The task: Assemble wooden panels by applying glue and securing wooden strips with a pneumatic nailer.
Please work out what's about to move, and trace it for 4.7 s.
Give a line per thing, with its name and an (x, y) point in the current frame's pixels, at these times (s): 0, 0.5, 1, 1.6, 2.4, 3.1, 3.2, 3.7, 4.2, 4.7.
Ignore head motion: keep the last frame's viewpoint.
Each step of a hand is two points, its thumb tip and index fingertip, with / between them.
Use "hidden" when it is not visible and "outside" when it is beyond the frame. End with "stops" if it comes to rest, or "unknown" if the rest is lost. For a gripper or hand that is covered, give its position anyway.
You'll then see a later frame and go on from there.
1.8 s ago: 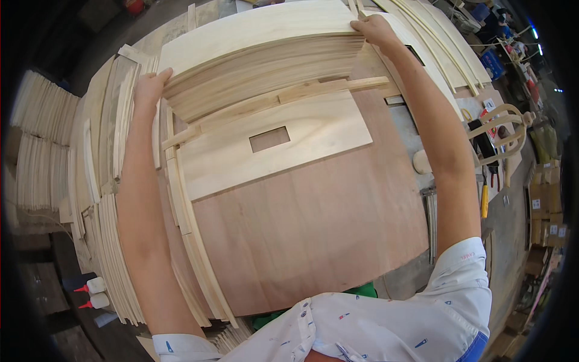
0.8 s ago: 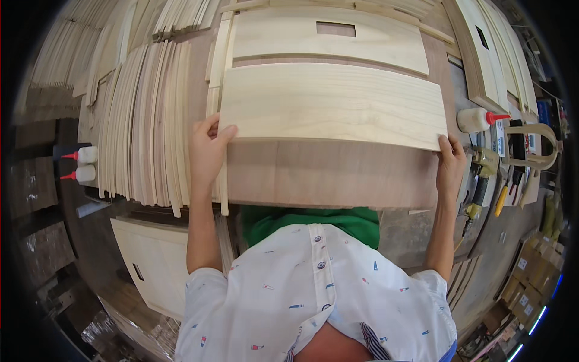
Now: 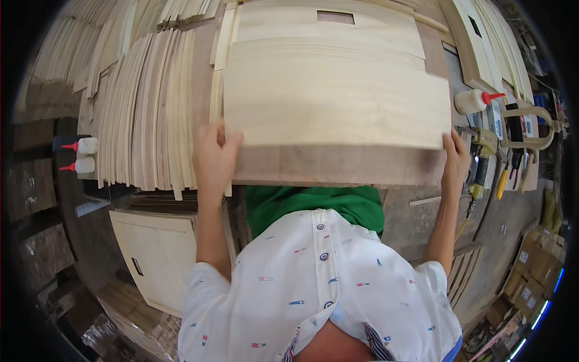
plain wooden panel: (333, 44) (333, 44) (333, 71) stops
plain wooden panel: (338, 98) (334, 140) (338, 142) (338, 142) (324, 136) (390, 144) stops
white glue bottle with red nozzle: (470, 101) (470, 101) (470, 101) (470, 101) (470, 101) (470, 101) (471, 102) (469, 98) (430, 103) (425, 117)
left hand: (235, 137)/(223, 128) (237, 153)/(225, 141) (247, 91)/(234, 83) (258, 113)/(245, 95) (293, 180)/(288, 144) (303, 181)/(307, 145) (305, 181)/(307, 145) (302, 179)/(304, 146) (411, 114)/(402, 82) (416, 101)/(420, 108)
right hand: (445, 135)/(446, 128) (442, 160)/(445, 155) (431, 100)/(433, 95) (430, 104)/(432, 99) (429, 130)/(436, 122) (465, 119)/(480, 119) (465, 106)/(480, 108) (459, 96)/(479, 98) (423, 115)/(438, 86) (438, 130)/(436, 120)

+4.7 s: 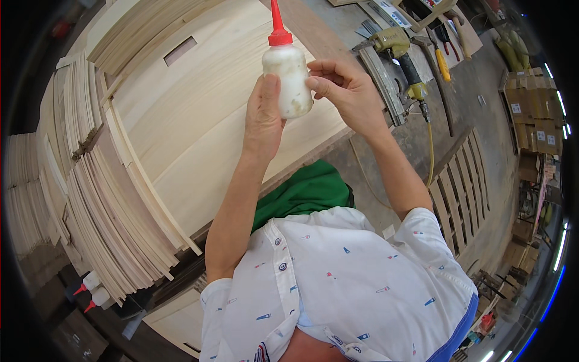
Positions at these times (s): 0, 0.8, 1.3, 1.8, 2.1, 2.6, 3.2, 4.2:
white glue bottle with red nozzle: (287, 77) (291, 82) (302, 85) (294, 93) (285, 97) (280, 95) (274, 97) (280, 103)
left hand: (264, 72)/(289, 68) (276, 77)/(290, 75) (260, 71)/(309, 73) (254, 77)/(298, 75) (255, 80)/(297, 81) (248, 81)/(286, 79) (251, 89)/(278, 83) (254, 83)/(284, 85)
right hand: (313, 76)/(308, 66) (330, 72)/(329, 77) (387, 184)/(388, 181) (307, 94)/(311, 71) (299, 87)/(301, 74) (289, 96)/(293, 81) (290, 94)/(290, 85) (290, 102)/(286, 72)

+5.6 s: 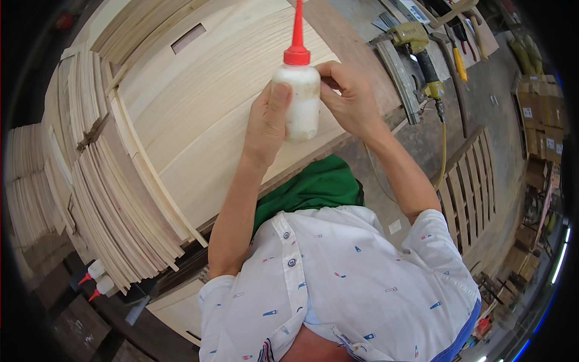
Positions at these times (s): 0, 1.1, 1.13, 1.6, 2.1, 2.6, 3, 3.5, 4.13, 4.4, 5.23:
white glue bottle with red nozzle: (298, 98) (271, 86) (269, 85) (264, 79) (269, 76) (266, 76) (264, 78) (278, 86) (238, 98) (204, 124) (184, 151)
left hand: (274, 79)/(302, 82) (257, 85)/(271, 73) (254, 84)/(270, 73) (239, 73)/(268, 67) (250, 70)/(264, 65) (267, 71)/(260, 62) (266, 74)/(258, 66) (296, 105)/(263, 76) (255, 114)/(212, 94) (193, 131)/(196, 112) (202, 158)/(177, 133)
right hand: (311, 84)/(310, 76) (289, 101)/(294, 85) (291, 100)/(296, 84) (290, 121)/(291, 101) (288, 118)/(291, 92) (289, 116)/(293, 94) (288, 119)/(292, 103) (275, 98)/(278, 70) (244, 94)/(234, 91) (210, 105)/(198, 112) (186, 136)/(180, 127)

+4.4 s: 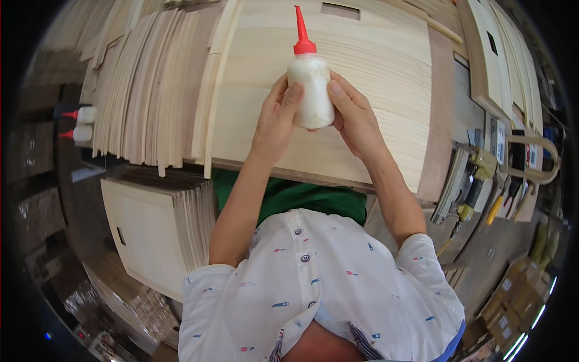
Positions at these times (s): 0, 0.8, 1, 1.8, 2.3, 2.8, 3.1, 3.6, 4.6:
white glue bottle with red nozzle: (310, 89) (277, 92) (266, 88) (262, 85) (242, 87) (230, 91) (227, 92) (224, 88) (231, 100)
left hand: (302, 86)/(307, 72) (290, 113)/(281, 73) (279, 107)/(270, 70) (279, 102)/(252, 66) (265, 102)/(232, 68) (254, 106)/(216, 72) (252, 107)/(217, 74) (244, 109)/(216, 69) (252, 119)/(218, 72)
right hand: (333, 82)/(312, 75) (293, 85)/(297, 75) (283, 78)/(285, 70) (279, 71)/(279, 63) (246, 78)/(247, 66) (228, 89)/(228, 77) (229, 85)/(227, 74) (231, 90)/(228, 58) (235, 89)/(237, 82)

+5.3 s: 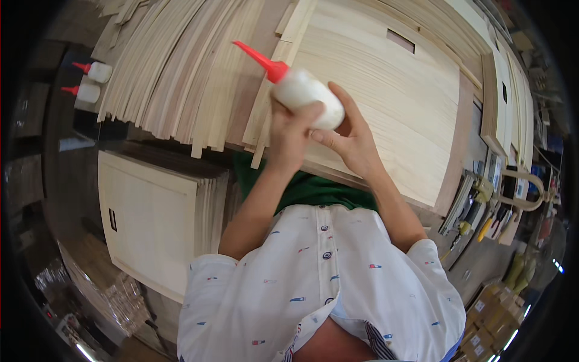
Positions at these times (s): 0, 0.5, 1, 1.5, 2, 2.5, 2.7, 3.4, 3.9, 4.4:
white glue bottle with red nozzle: (307, 97) (370, 106) (364, 95) (341, 93) (320, 100) (317, 102) (314, 102) (324, 85) (334, 41) (344, 10)
left hand: (308, 101)/(291, 76) (362, 110)/(347, 83) (362, 109)/(339, 92) (349, 170)/(354, 148) (349, 171)/(350, 148) (349, 172)/(350, 148) (351, 172)/(350, 151) (349, 173)/(351, 151) (348, 175)/(349, 152) (346, 179)/(349, 154)
right hand: (313, 136)/(324, 91) (403, 120)/(381, 96) (390, 103)/(371, 84) (351, 100)/(342, 79) (323, 108)/(319, 87) (316, 115)/(318, 85) (312, 116)/(316, 83) (319, 103)/(328, 64) (335, 54)/(338, 28) (339, 17)/outside

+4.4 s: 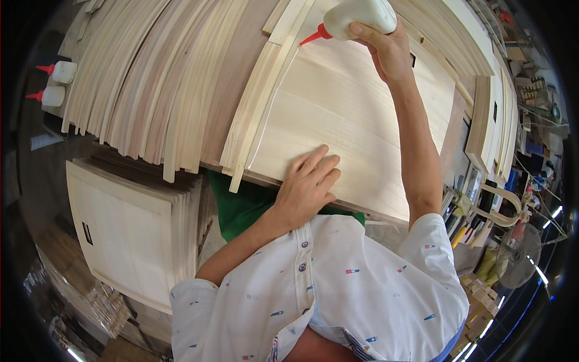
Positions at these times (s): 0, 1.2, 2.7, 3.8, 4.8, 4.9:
white glue bottle with red nozzle: (357, 16) outside (454, 58) (442, 37) outside outside
right hand: (352, 24)/(361, 1) outside (467, 67)/(452, 47) (442, 38)/(442, 30) outside outside

